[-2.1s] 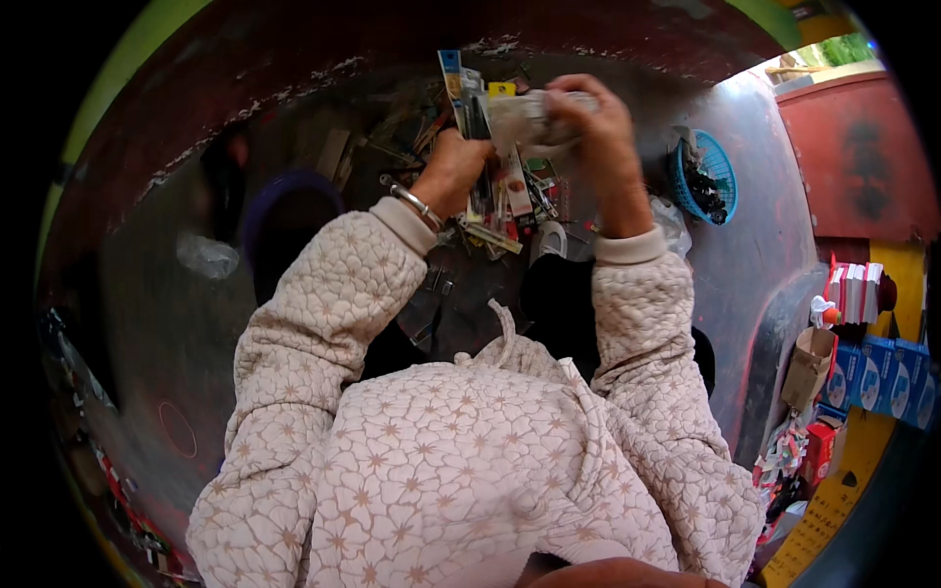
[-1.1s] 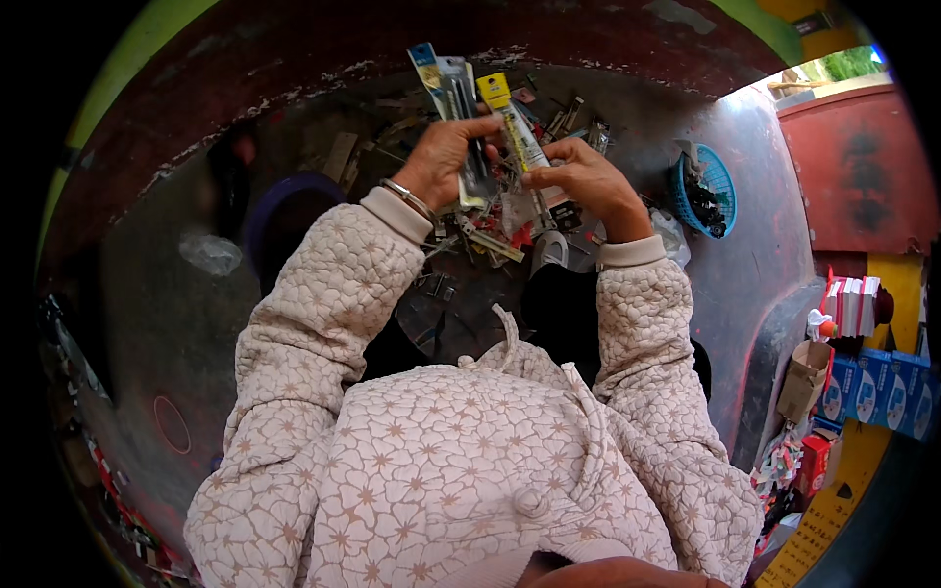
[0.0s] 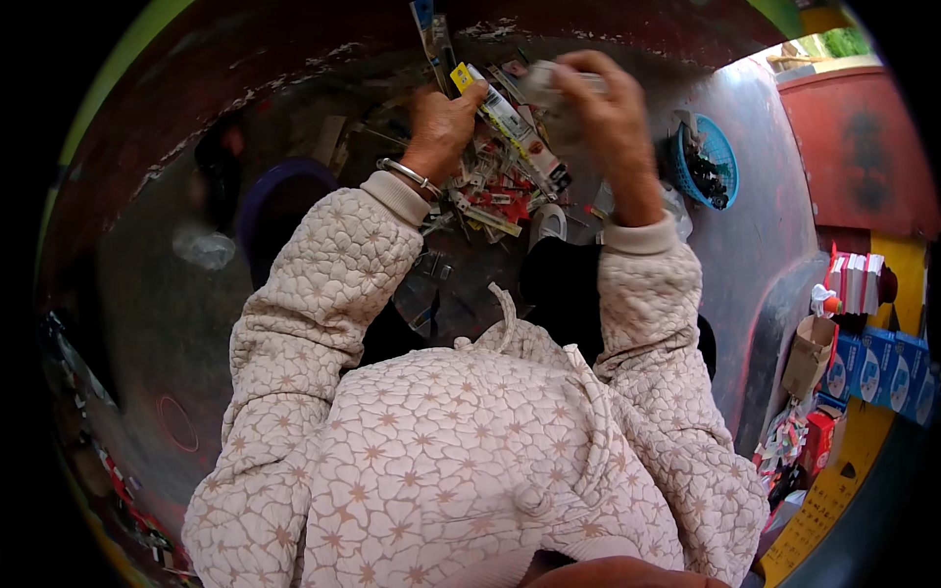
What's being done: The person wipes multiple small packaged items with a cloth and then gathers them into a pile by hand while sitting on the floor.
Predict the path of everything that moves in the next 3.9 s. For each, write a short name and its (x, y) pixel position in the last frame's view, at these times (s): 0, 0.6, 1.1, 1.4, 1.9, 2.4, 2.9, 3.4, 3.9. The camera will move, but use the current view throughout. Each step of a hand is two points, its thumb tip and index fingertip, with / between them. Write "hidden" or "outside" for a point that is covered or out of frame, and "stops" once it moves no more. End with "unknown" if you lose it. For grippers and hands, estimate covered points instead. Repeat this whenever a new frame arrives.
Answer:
bundle of long pen refill packets: (473, 100) (414, 81) (420, 83) (427, 83) (463, 99) (493, 118) (492, 128) (504, 147) (498, 149)
whitish wiping cloth: (550, 91) (533, 155) (521, 121) (602, 143) (593, 145) (550, 180) (560, 178) (520, 124) (511, 87)
left hand: (482, 84)/(484, 91) (408, 52)/(414, 57) (418, 57)/(421, 61) (424, 53)/(428, 58) (470, 76)/(481, 78) (510, 103)/(523, 113) (514, 119)/(525, 117) (533, 147)/(542, 137) (525, 136)/(533, 127)
right hand: (554, 74)/(552, 80) (560, 147)/(565, 144) (507, 130)/(522, 120) (597, 125)/(599, 115) (562, 130)/(553, 110) (540, 130)/(540, 131) (521, 135)/(526, 134) (525, 80)/(538, 74) (536, 113)/(532, 98)

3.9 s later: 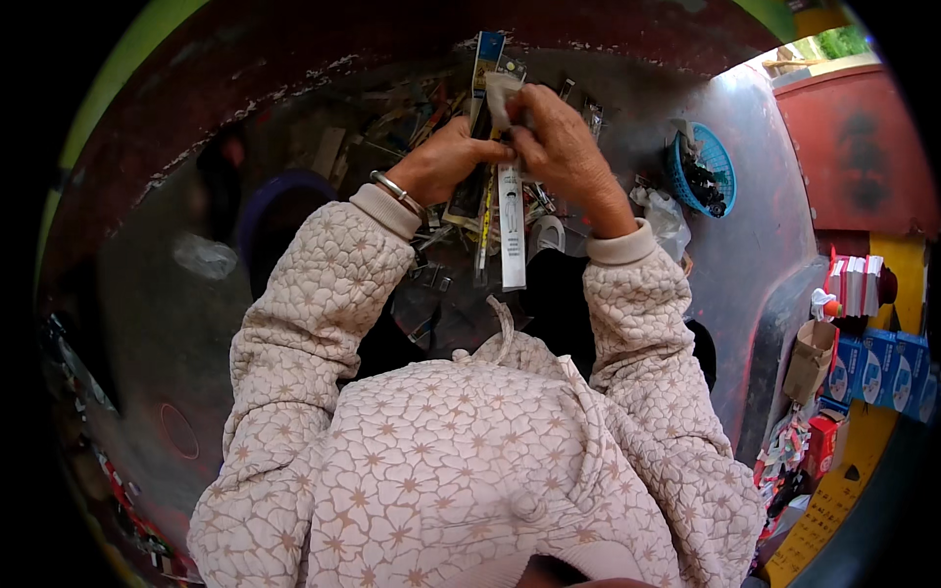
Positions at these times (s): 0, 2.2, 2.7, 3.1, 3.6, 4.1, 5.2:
bundle of long pen refill packets: (491, 162) (434, 98) (432, 90) (436, 96) (452, 90) (456, 105) (452, 88)
whitish wiping cloth: (503, 100) (583, 148) (570, 165) (506, 134) (537, 124) (554, 146) (522, 185)
left hand: (516, 148)/(525, 139) (446, 75)/(453, 74) (443, 64)/(455, 62) (462, 74)/(471, 67) (476, 87)/(487, 81) (479, 96)/(488, 88) (476, 74)/(494, 61)
right hand: (527, 125)/(524, 110) (601, 91)/(576, 113) (565, 111)/(557, 125) (520, 122)/(520, 110) (519, 148)/(505, 109) (559, 102)/(560, 85) (497, 138)/(496, 148)

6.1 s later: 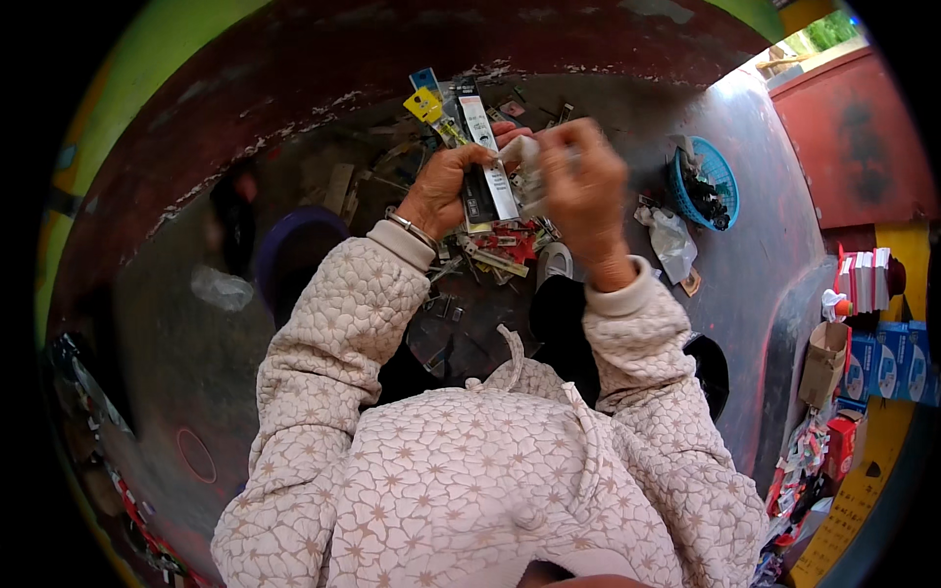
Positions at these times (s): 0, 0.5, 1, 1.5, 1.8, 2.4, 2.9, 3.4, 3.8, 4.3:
bundle of long pen refill packets: (473, 153) (472, 157) (508, 187) (423, 127) (402, 127) (482, 177) (552, 187) (669, 224) (668, 283) (632, 300)
whitish wiping cloth: (526, 171) (579, 163) (541, 212) (572, 149) (543, 144) (467, 207) (484, 214) (499, 222) stops
left hand: (487, 155)/(505, 126) (490, 150)/(504, 139) (531, 202)/(532, 204) (445, 114)/(443, 127) (419, 106)/(443, 100) (493, 187)/(497, 197) (547, 190)/(544, 196) (546, 188)/(539, 201) (508, 233)/(505, 245) (497, 231)/(498, 242)
right hand: (533, 144)/(545, 152) (591, 111)/(578, 133) (511, 155)/(526, 167) (608, 95)/(597, 116) (556, 133)/(549, 131) (488, 226)/(488, 215) (558, 195)/(523, 188) (662, 214)/(655, 219) (662, 273)/(656, 277) (632, 307)/(640, 306)

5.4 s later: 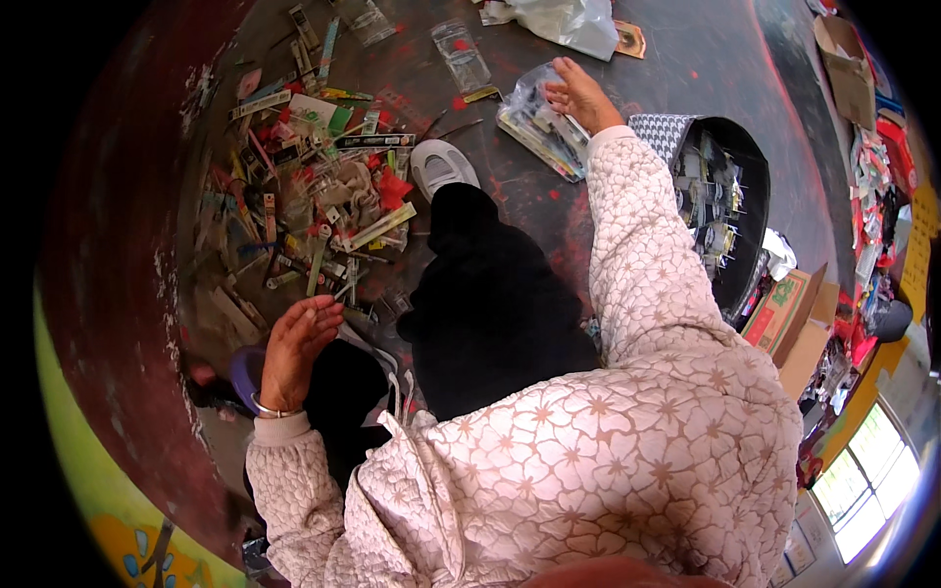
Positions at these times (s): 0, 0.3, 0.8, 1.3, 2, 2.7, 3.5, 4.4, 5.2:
pale green refill packets: hidden hidden hidden hidden hidden (350, 199) (352, 257) (288, 198) (305, 237)
left hand: (312, 306)/(328, 298) (308, 319)/(324, 308) (304, 324)/(321, 311) (185, 358)/(191, 330) (168, 403)/(174, 411) (180, 414)/(184, 417) (188, 410)/(194, 411) (188, 420)/(193, 421) (191, 416)/(197, 419)
right hand: (556, 63)/(559, 64) (545, 96)/(540, 74) (611, 134)/(604, 112) (620, 106)/(620, 81) (365, 232)/(366, 218) (324, 207)/(321, 204) (339, 259)/(338, 240) (294, 217)/(308, 205) (319, 242)/(326, 228)

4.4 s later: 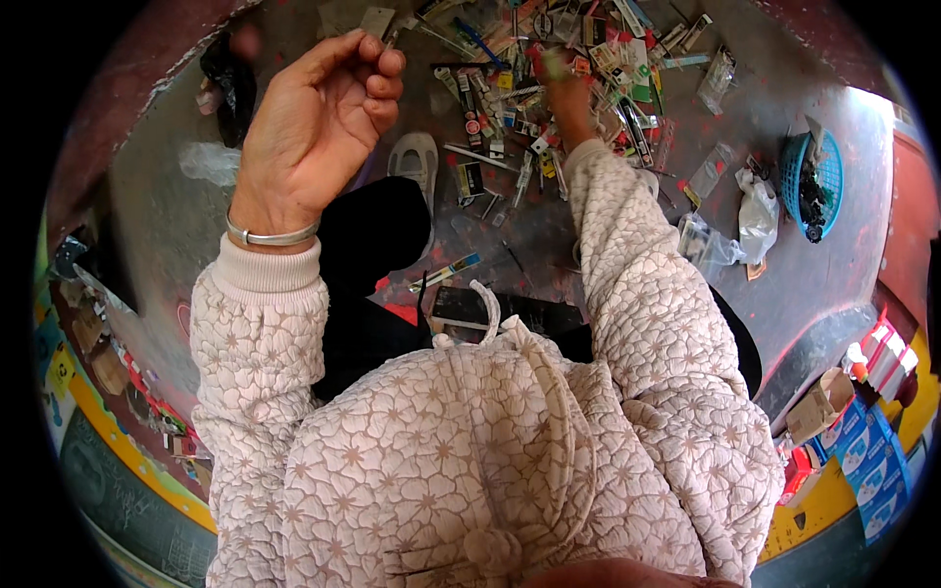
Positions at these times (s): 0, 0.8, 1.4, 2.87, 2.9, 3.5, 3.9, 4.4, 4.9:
pale green refill packets: (553, 65) (502, 89) (578, 62) (590, 59) (607, 67) (568, 99) (673, 131) (588, 91) (597, 97)
left hand: (353, 37)/(368, 49) (361, 41)/(371, 57) (356, 36)/(362, 50) (386, 43)/(394, 55) (389, 41)/(397, 54) (440, 42)/(444, 59) (473, 33)/(479, 50) (480, 48)/(483, 67) (492, 42)/(497, 61)
right hand: (538, 77)/(549, 86) (507, 107)/(520, 107) (569, 74)/(578, 80) (598, 48)/(596, 60) (610, 55)/(610, 67) (564, 115)/(575, 120) (668, 114)/(655, 114) (587, 109)/(598, 103) (593, 105)/(602, 110)

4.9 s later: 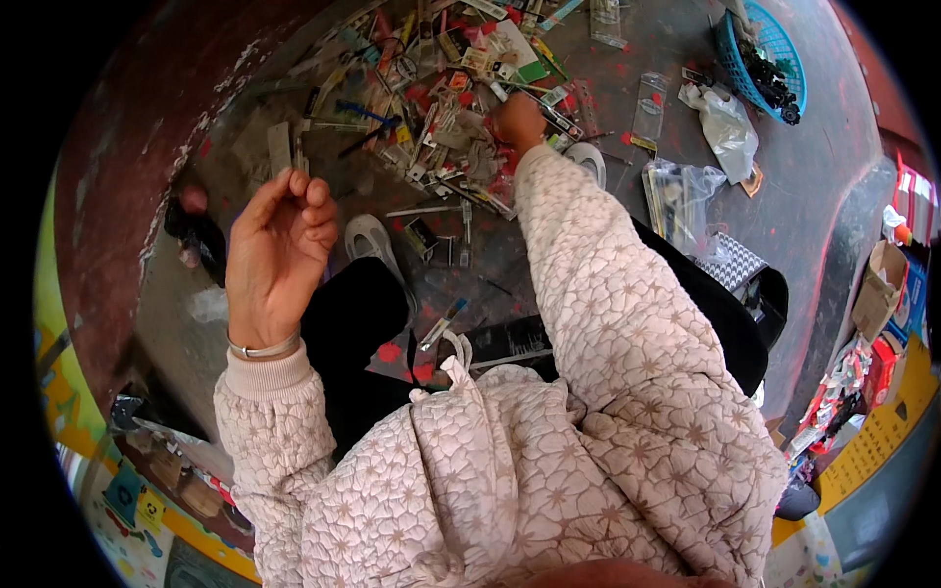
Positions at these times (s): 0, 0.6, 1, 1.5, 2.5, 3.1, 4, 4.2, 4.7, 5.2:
pale green refill packets: (500, 97) outside outside outside outside (409, 76) (382, 133) (342, 192) (339, 258) (201, 207)
clear plastic packets with white tabs: hidden (407, 8) (264, 83) (295, 129) (341, 128) (233, 151) (280, 140) (278, 154) (321, 200) (167, 165)
left hand: (283, 174)/(292, 188) (304, 137)/(331, 109) (255, 202)/(321, 200) (277, 210)/(333, 229) (280, 203)/(306, 188) (222, 161)/(263, 98) (339, 185)/(385, 148) (305, 168)/(364, 154) (325, 219)/(382, 193) (197, 170)/(225, 140)
right hand: (498, 107)/(512, 107) outside outside unknown

